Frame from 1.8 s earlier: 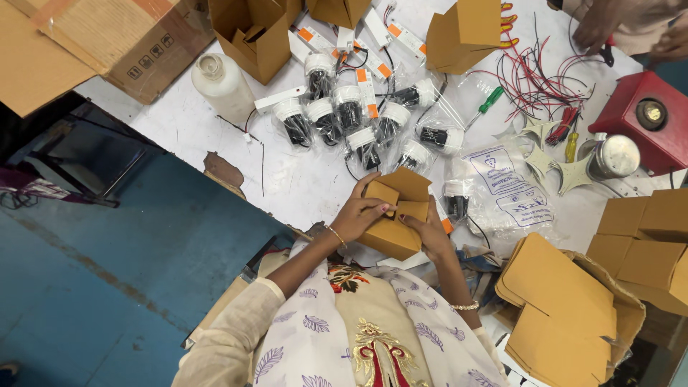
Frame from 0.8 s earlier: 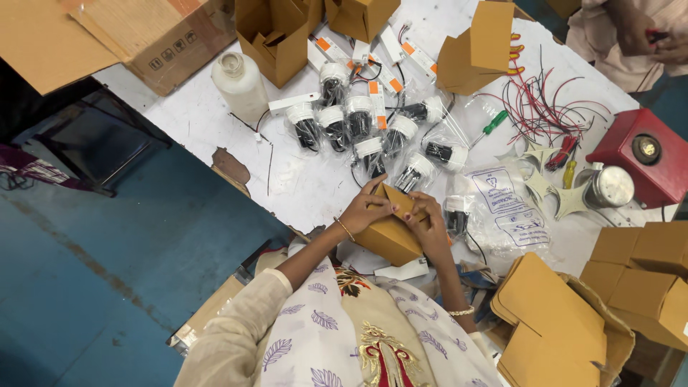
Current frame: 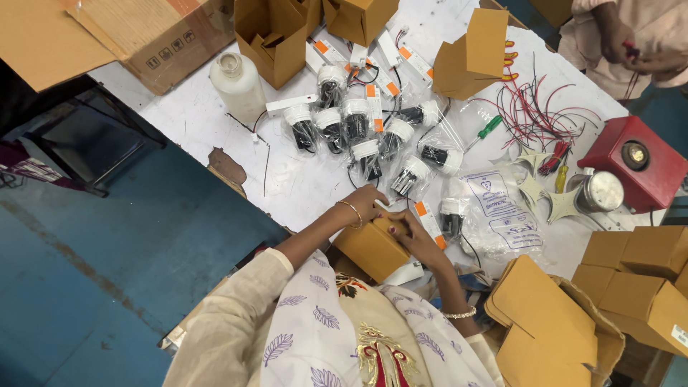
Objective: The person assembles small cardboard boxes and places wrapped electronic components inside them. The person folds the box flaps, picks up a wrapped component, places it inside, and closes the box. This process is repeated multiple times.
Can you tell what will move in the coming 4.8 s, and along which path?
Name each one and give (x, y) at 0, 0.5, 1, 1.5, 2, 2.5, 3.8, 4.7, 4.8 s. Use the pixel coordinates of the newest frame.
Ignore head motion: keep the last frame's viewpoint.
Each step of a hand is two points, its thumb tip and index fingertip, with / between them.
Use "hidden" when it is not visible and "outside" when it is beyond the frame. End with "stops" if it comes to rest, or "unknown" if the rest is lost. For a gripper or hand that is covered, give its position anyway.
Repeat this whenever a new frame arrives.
small brown cardboard box: (374, 245) (368, 249) (368, 246) (370, 250) (357, 72) (369, 12) stops
small brown cardboard box: (546, 327) (546, 327) (546, 327) (546, 327) (546, 327) (546, 327) (530, 309) (539, 234) (501, 233)
left hand: (382, 215)/(385, 206) (370, 229)/(373, 208) (370, 233)/(374, 208) (355, 272)/(378, 206) (295, 86)/(317, 86) (318, 92)/(324, 93) (346, 125)/(348, 118) (449, 196)/(456, 157) (443, 195)/(447, 178)
right hand: (390, 227)/(391, 220) (379, 238)/(384, 214) (382, 244)/(384, 212) (393, 224)/(391, 210) (484, 235)/(483, 227) (536, 302)/(557, 309) (550, 372)/outside (626, 335)/(633, 331) (606, 301)/(606, 290)

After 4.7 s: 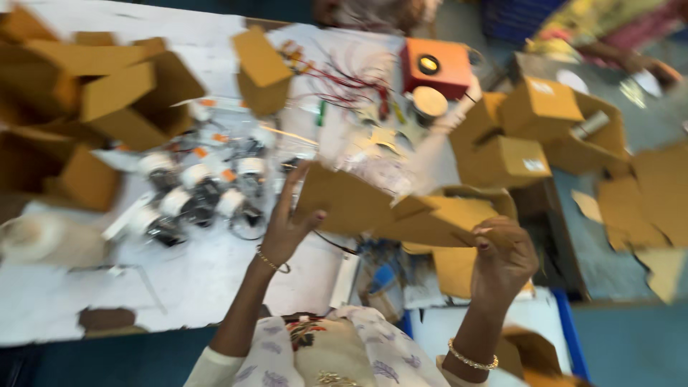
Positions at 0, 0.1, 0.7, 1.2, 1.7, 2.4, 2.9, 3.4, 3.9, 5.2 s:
small brown cardboard box: (382, 212) (355, 232) (285, 257) (278, 267) (291, 256) (296, 277) (316, 287) (316, 282) stops
left hand: (318, 216)/(303, 180) (310, 220)/(310, 199) (252, 268)/(264, 223) (239, 291)/(286, 243) (286, 286)/(297, 255) (270, 256)/(255, 243) (291, 272)/(290, 252) (310, 275)/(304, 230) (310, 276)/(297, 233) (306, 261)/(301, 268)
right hand: (485, 240)/(491, 231) (457, 226)/(456, 215) (363, 178)/(354, 172) (339, 174)/(338, 177) (338, 197)/(317, 167) (313, 203)/(301, 224) (339, 262)/(311, 241) (332, 264)/(314, 248) (357, 244)/(316, 232) (328, 257)/(318, 246)

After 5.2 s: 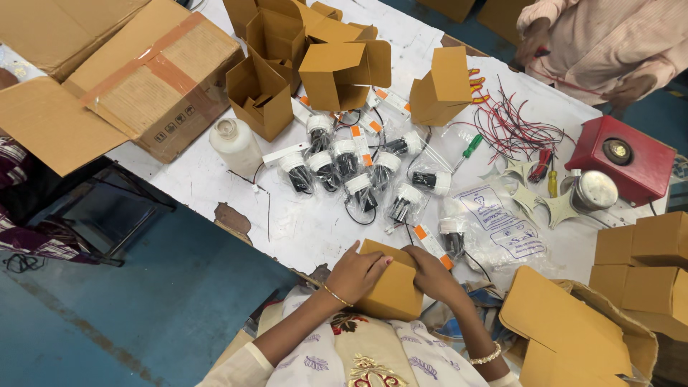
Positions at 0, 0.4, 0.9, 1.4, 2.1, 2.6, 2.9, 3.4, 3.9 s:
small brown cardboard box: (389, 282) (386, 280) (383, 275) (378, 278) (373, 266) (361, 277) (351, 225) (340, 242) (326, 238)
left hand: (391, 261)/(381, 265) (390, 271)/(372, 251) (387, 287)/(382, 262) (378, 306)/(370, 277) (373, 291)/(376, 253) (362, 295)/(365, 232) (311, 238)/(302, 212) (311, 233)/(306, 221) (301, 237)/(302, 210)
right hand: (406, 270)/(402, 255) (406, 268)/(399, 250) (402, 268)/(399, 252) (400, 269)/(396, 259) (377, 295)/(381, 261) (391, 284)/(398, 245) (427, 250)/(431, 226) (350, 266)/(350, 254) (397, 246)/(392, 236)

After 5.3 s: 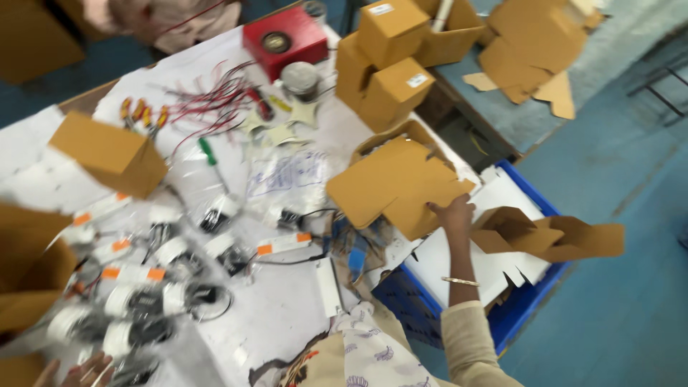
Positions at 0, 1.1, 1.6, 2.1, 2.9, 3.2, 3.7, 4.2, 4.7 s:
small brown cardboard box: (398, 188) (393, 185) (398, 185) (375, 183) outside outside outside outside outside
left hand: (73, 342)/(114, 344) (175, 313)/(169, 298) (182, 320)/(170, 309) (183, 319)/(161, 303) outside outside/(221, 376) (226, 353)/(205, 352) (246, 364)/(234, 343) (281, 340)/(267, 314)
right hand: (425, 205)/(463, 199) (450, 184)/(466, 186) (465, 180)/(469, 177) (452, 180)/(449, 174) (240, 235)/(230, 237) (245, 238)/(235, 240) (247, 265)/(243, 280) (294, 306)/(266, 302) (311, 329)/(266, 326)

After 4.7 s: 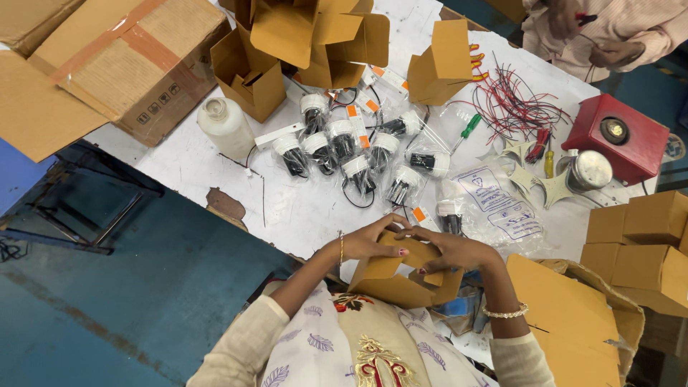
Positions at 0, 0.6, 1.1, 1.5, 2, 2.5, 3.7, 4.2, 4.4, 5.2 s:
small brown cardboard box: (404, 271) (400, 270) (400, 268) (396, 262) (395, 266) (394, 261) (393, 262) (392, 264) (392, 263) (391, 219)
left hand: (403, 252)/(409, 230) (403, 247)/(397, 247) (399, 252)/(391, 245) (388, 257)/(393, 224) (396, 257)/(398, 234) (395, 252)/(401, 231) (395, 232)/(401, 228) (395, 236)/(400, 232) (400, 241)/(404, 232) (323, 201)/(340, 183)
right hand: (421, 275)/(400, 234) (414, 271)/(406, 238) (402, 255)/(397, 230) (427, 259)/(413, 231) (400, 263)/(411, 225) (427, 280)/(418, 241) (378, 292)/(386, 261) (378, 291)/(381, 257) (376, 293)/(380, 260) (445, 248)/(445, 228)

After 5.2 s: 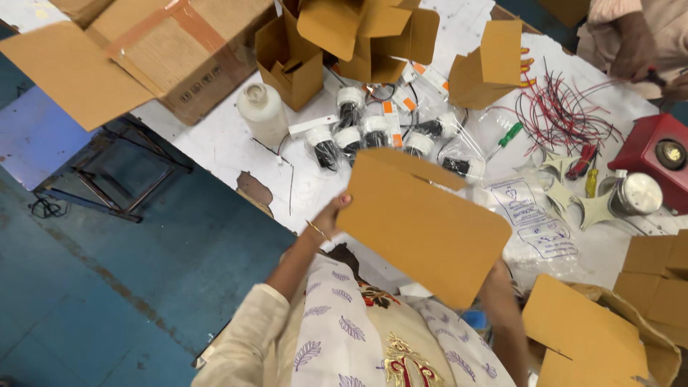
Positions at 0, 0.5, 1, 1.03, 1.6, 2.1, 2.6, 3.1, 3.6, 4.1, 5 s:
small brown cardboard box: (419, 224) (379, 215) (269, 55) (235, 26) outside outside outside outside outside outside hidden
small brown cardboard box: (586, 335) (586, 335) (586, 335) (586, 335) (601, 349) (665, 367) (556, 235) (490, 243) (427, 275) (421, 287) (406, 268)
left hand: (353, 199)/(370, 183) (344, 210)/(343, 195) (217, 88)/(220, 103) (188, 64)/(189, 83) (244, 75)/(246, 77) (360, 145)/(368, 134) (448, 216)/(458, 204) (442, 232)/(440, 228) (384, 201)/(384, 189) (388, 237)/(413, 218) (404, 258)/(410, 226)
right hand: (473, 257)/(474, 238) (400, 236)/(400, 243) (510, 249)/(515, 230) (524, 252)/(530, 235) (594, 380)/outside outside (562, 242)/(563, 228) (523, 197)/(507, 183) (468, 191)/(444, 202) (436, 264)/(422, 230) (413, 261)/(420, 228)

